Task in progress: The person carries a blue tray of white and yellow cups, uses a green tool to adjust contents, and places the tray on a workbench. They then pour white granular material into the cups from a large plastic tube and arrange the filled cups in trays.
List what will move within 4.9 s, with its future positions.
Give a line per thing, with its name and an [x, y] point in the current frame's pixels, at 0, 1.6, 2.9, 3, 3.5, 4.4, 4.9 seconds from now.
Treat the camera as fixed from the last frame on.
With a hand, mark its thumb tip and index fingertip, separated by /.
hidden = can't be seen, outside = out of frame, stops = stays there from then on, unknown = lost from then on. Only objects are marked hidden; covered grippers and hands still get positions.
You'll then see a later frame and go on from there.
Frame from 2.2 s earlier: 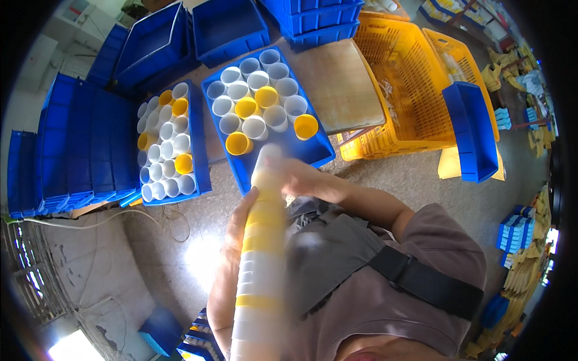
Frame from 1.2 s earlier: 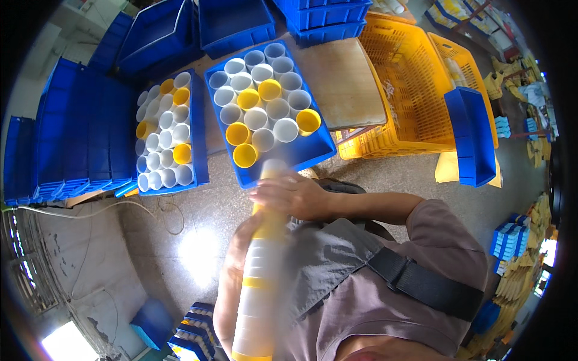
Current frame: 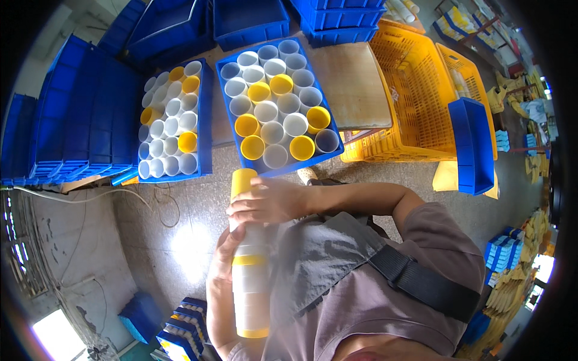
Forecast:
stack of white and yellow cups: [249, 251] [256, 122] hidden hidden hidden hidden hidden
blue tray of mostly white cups with four yellow cups: [173, 122] [172, 165] [123, 280] [121, 278] [120, 283] [117, 282] [116, 281]
green air blow gun: hidden hidden [34, 253] [80, 270] [103, 271] [92, 260] [96, 267]
left hand: [233, 225]/[254, 222] [161, 210]/[164, 207] [142, 292]/[149, 296] [138, 291]/[145, 297] [138, 293]/[145, 300] [139, 297]/[145, 300] [136, 295]/[140, 301]
right hand: [258, 220]/[240, 220] [179, 138]/[166, 124] [50, 259]/[51, 255] [76, 267]/[77, 262] [103, 271]/[102, 265] [93, 263]/[93, 255] [96, 269]/[97, 261]

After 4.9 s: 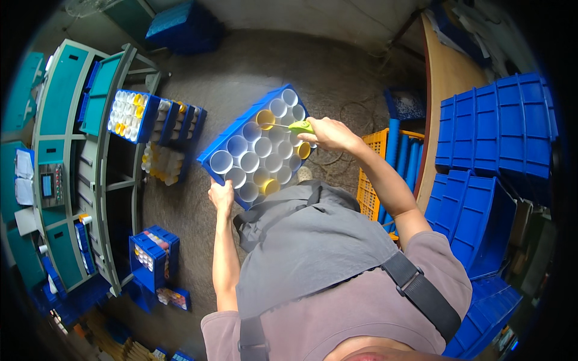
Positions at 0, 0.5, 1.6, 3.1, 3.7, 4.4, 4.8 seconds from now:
blue tray of mostly white cups with four yellow cups: [258, 147] [254, 152] [248, 156] [235, 149] [193, 136] [160, 96] [129, 92]
green air blow gun: [301, 128] [275, 146] [293, 170] [298, 166] [225, 128] [178, 47] [158, 28]
left hand: [228, 180]/[214, 171] [230, 175]/[209, 171] [224, 180]/[222, 186] [218, 184]/[218, 192] [187, 166]/[189, 171] [152, 130]/[154, 141] [118, 131]/[121, 139]
right hand: [299, 136]/[312, 132] [276, 157]/[287, 145] [297, 181]/[306, 169] [298, 174]/[310, 166] [227, 138]/[236, 124] [178, 53]/[186, 42] [160, 31]/[164, 21]

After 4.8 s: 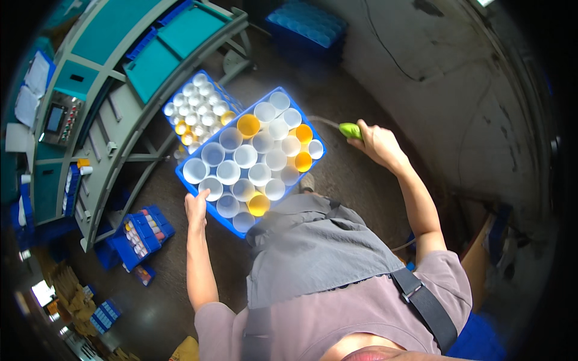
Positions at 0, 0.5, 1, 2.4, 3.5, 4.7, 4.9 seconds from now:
blue tray of mostly white cups with four yellow cups: [251, 161] [169, 93] [148, 63] stops
blue tray of white cups with seven yellow cups: hidden hidden hidden outside outside [313, 335] [307, 331]
green air blow gun: [350, 131] [313, 119] [313, 161] [296, 322] [231, 348] [297, 358] [292, 348]
left hand: [207, 189]/[204, 195] [155, 121]/[160, 124] [181, 65]/[188, 68] [321, 249]/[317, 246] outside [323, 320]/[327, 310] [302, 303]/[305, 291]
right hand: [353, 144]/[363, 130] [309, 130]/[324, 123] [298, 167]/[313, 167] [295, 327]/[290, 323] [236, 347]/[236, 346] [291, 360]/[292, 357] [287, 350]/[290, 348]

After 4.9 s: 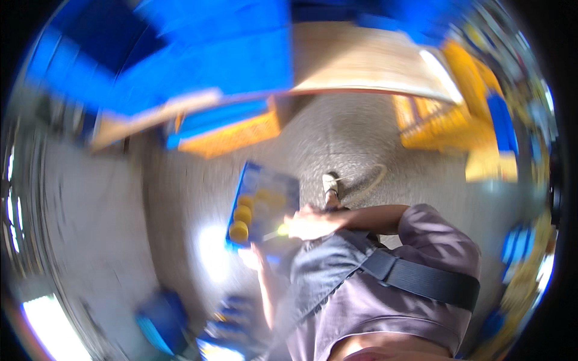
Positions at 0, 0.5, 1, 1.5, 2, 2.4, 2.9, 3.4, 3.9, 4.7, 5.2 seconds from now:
blue tray of white cups with seven yellow cups: [264, 212] [246, 224] [240, 224] [243, 227] [245, 234] [248, 239] [251, 243] [250, 245] [231, 256] [204, 277] [198, 279]
green air blow gun: [284, 229] [267, 212] [239, 165] [219, 171] [233, 206] [241, 230] [259, 229] [267, 216] [204, 208] [186, 250] [171, 261]
left hand: [249, 236]/[240, 241] [253, 250]/[243, 263] [261, 262]/[258, 264] [269, 265]/[266, 267] [266, 262]/[260, 269] [268, 263]/[265, 279] [270, 264]/[273, 276] [273, 269]/[277, 276] [265, 283]/[272, 283] [231, 301]/[240, 298] [217, 296]/[226, 295]
right hand: [291, 233]/[290, 225] [273, 213]/[273, 200] [244, 169]/[245, 157] [222, 175]/[222, 163] [238, 208]/[236, 194] [247, 232]/[241, 218] [267, 229]/[257, 219] [274, 214]/[266, 204] [208, 211]/[206, 198] [188, 255]/[187, 240] [172, 263]/[170, 251]

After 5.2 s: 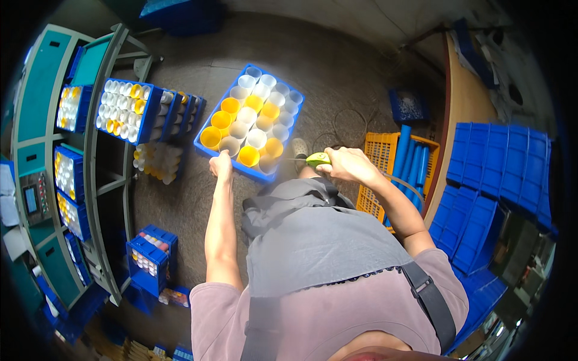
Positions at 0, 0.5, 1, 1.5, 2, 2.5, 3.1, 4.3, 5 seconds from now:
blue tray of white cups with seven yellow cups: [251, 124] [246, 116] [222, 116] [151, 79] [105, 53] [82, 51] stops
green air blow gun: [318, 160] [327, 105] [303, 41] [191, 2] [178, 16] [201, 50] [235, 147] [143, 226] [233, 288]
left hand: [225, 150]/[223, 157] [227, 144]/[226, 152] [187, 146]/[191, 157] [111, 120]/[116, 122] [90, 61]/[100, 62] [87, 79]/[91, 77] [116, 212]/[118, 213] [47, 193]/[43, 193] [164, 219]/[164, 218]
right hand: [318, 169]/[330, 161] [330, 116]/[339, 107] [305, 47]/[316, 40] [189, 6]/outside [171, 24]/[186, 16] [194, 58]/[209, 52] [228, 153]/[243, 153] [142, 233]/[146, 230] [226, 285]/[236, 286]

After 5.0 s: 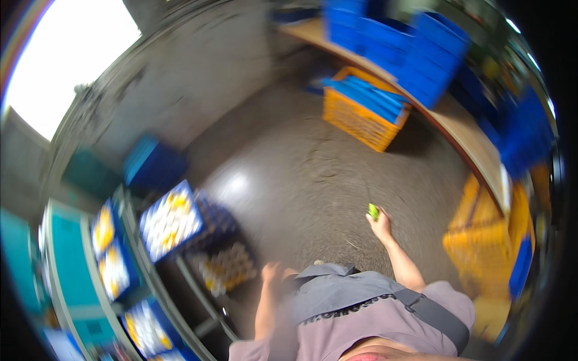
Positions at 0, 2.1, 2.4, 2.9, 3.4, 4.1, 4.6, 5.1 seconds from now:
left hand: [279, 264]/[279, 266] [285, 350]/[289, 350] outside outside stops

